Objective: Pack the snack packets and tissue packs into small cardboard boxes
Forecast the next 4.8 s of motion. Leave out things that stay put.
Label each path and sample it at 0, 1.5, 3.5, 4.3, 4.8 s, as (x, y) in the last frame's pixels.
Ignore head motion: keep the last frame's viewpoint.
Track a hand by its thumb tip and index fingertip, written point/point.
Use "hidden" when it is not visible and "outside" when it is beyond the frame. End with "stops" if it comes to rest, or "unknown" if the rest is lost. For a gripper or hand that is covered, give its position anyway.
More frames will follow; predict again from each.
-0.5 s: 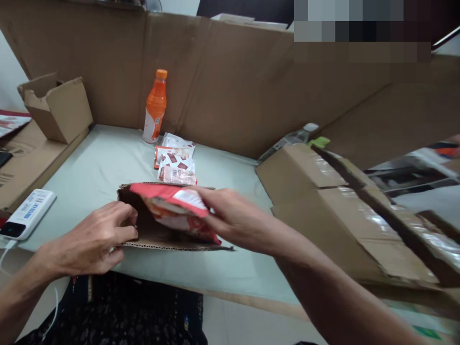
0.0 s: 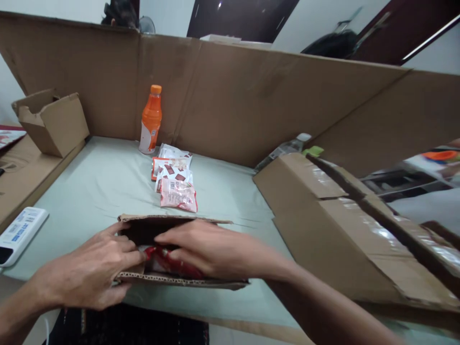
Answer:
small cardboard box with taped flap: (176, 251) hidden (185, 244) (182, 238) (174, 235)
large red snack bag: (169, 263) (176, 249) stops
pink snack packet: (178, 196) (184, 245) hidden hidden hidden
white Super Meal packet: (175, 176) (175, 176) (289, 222) (160, 233) (172, 232)
right hand: (182, 246)/(167, 250) (213, 243)/(217, 266) (255, 234)/(251, 238) (167, 236)/(157, 237) (210, 216)/(195, 204)

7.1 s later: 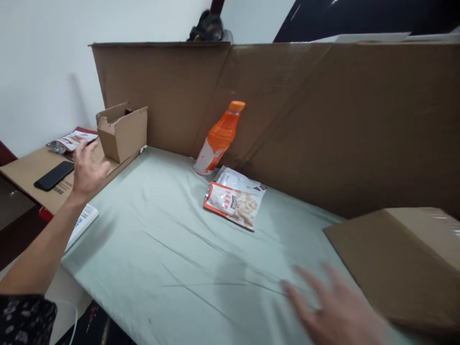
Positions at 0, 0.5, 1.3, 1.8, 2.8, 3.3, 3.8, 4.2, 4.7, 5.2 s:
small cardboard box with torn flaps: (124, 132) (136, 145) (302, 327) (275, 297) (279, 329) (270, 339) outside outside (294, 341) (283, 323)
orange and white snack packet: (232, 204) (232, 204) (232, 204) (232, 204) outside outside (269, 273) (215, 316) (227, 300) (227, 300)
white packet with red squares: (241, 183) (241, 183) (241, 183) (241, 183) (241, 183) (241, 183) (241, 183) (241, 183) (241, 185) (235, 191)
left hand: (108, 163)/(99, 143) (122, 146)/(122, 143) (177, 291)/(222, 295) (158, 276)/(181, 285) (155, 283)/(176, 292) (158, 283)/(176, 291) (163, 282)/(178, 287) (182, 320)/(200, 326) outside unknown

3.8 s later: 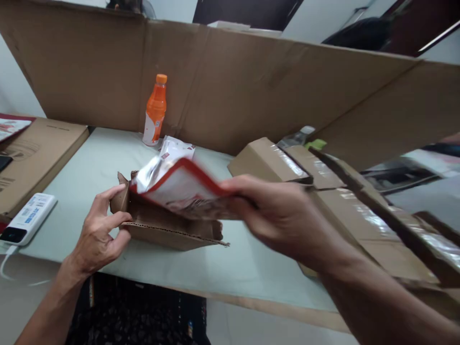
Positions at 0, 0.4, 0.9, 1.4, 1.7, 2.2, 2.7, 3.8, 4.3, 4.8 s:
small cardboard box with torn flaps: (172, 220) (181, 215) (191, 217) (189, 214) (188, 212) (184, 210) (190, 207) hidden hidden hidden
orange and white snack packet: (183, 190) (168, 239) (175, 227) (175, 227) (178, 226) (176, 226) (184, 231) hidden hidden hidden
white packet with red squares: (177, 149) (177, 149) (177, 152) (176, 159) (197, 178) (206, 195) (202, 196) (207, 183) (198, 205) (184, 238)
left hand: (123, 223)/(134, 222) (139, 237)/(151, 236) (145, 254)/(161, 244) unknown
right hand: (224, 195)/(208, 197) (175, 235)/(167, 239) (193, 153)/(190, 153) (181, 159)/(183, 152) (206, 180)/(212, 180) (210, 190)/(211, 191) (209, 192)/(210, 192) (218, 185)/(216, 177) unknown

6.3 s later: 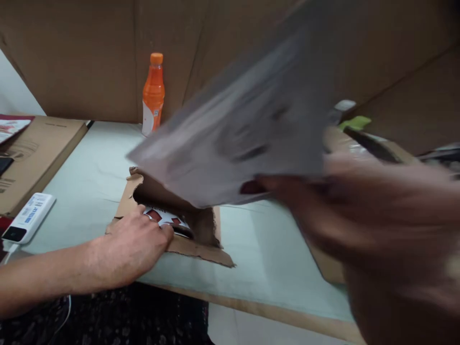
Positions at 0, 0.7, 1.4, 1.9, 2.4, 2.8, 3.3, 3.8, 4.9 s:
small cardboard box with torn flaps: (172, 220) (175, 216) (177, 211) (177, 219) (175, 215) (173, 214) (172, 208) (175, 209) (243, 226)
white packet with red squares: (167, 220) (165, 215) (164, 210) (166, 211) (164, 216) (157, 215) (144, 213) hidden hidden
white packet with red squares: (186, 144) (150, 204) (171, 196) (171, 196) hidden hidden hidden hidden hidden
white packet with red squares: (172, 134) (172, 134) (177, 137) (178, 149) (189, 196) (166, 201) (161, 207) hidden hidden
left hand: (149, 236)/(158, 237) (150, 237)/(151, 238) (153, 222)/(154, 228) (148, 237)/(153, 233) (147, 236)/(156, 240) (144, 240)/(153, 236) (121, 235)/(134, 217) (134, 207)/(133, 184) (175, 213)/(176, 191)

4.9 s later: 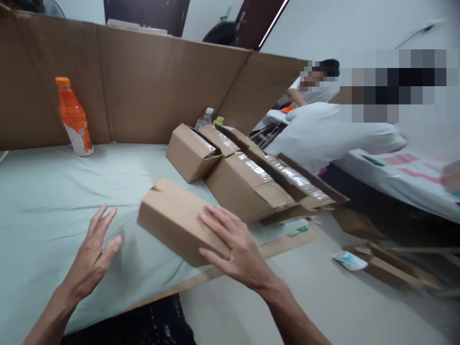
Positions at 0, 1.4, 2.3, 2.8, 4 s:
small cardboard box with torn flaps: (178, 220) (223, 192) (233, 192) (231, 192) (222, 195)
left hand: (119, 233)/(117, 211) (118, 247)/(124, 240) (213, 201)/(201, 171) (209, 204)/(205, 188) (155, 209)/(154, 195)
right hand: (201, 244)/(198, 216) (279, 229)/(297, 218) (297, 205)/(300, 196) (303, 206)/(304, 196) (184, 141)/(196, 140)

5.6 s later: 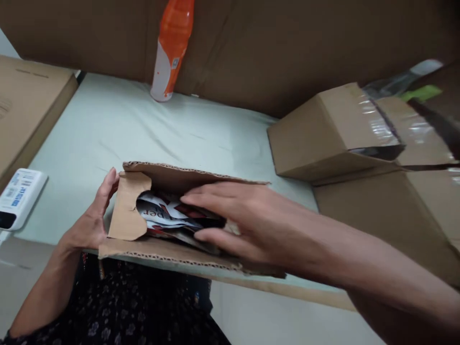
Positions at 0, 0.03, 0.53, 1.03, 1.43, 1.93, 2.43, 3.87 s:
small cardboard box with torn flaps: (183, 218) (182, 219) (186, 228) (185, 225) (176, 230) (161, 209) (160, 210) (6, 113)
white packet with red squares: (162, 217) (162, 217) (163, 215) (163, 215) (204, 185) (202, 109) (169, 89) (169, 89)
left hand: (130, 245)/(112, 171) (130, 247)/(112, 173) (131, 249)/(111, 177) (133, 249)/(113, 178) (129, 244)/(109, 175) (101, 241)/(92, 176) (117, 236)/(99, 170) (7, 154)/outside
right hand: (199, 227)/(181, 210) (190, 231)/(176, 209) (192, 239)/(176, 223) (191, 217)/(184, 222) (246, 183)/(258, 217) (208, 92)/(209, 105) (160, 204)/(144, 195) (185, 107)/(192, 108)

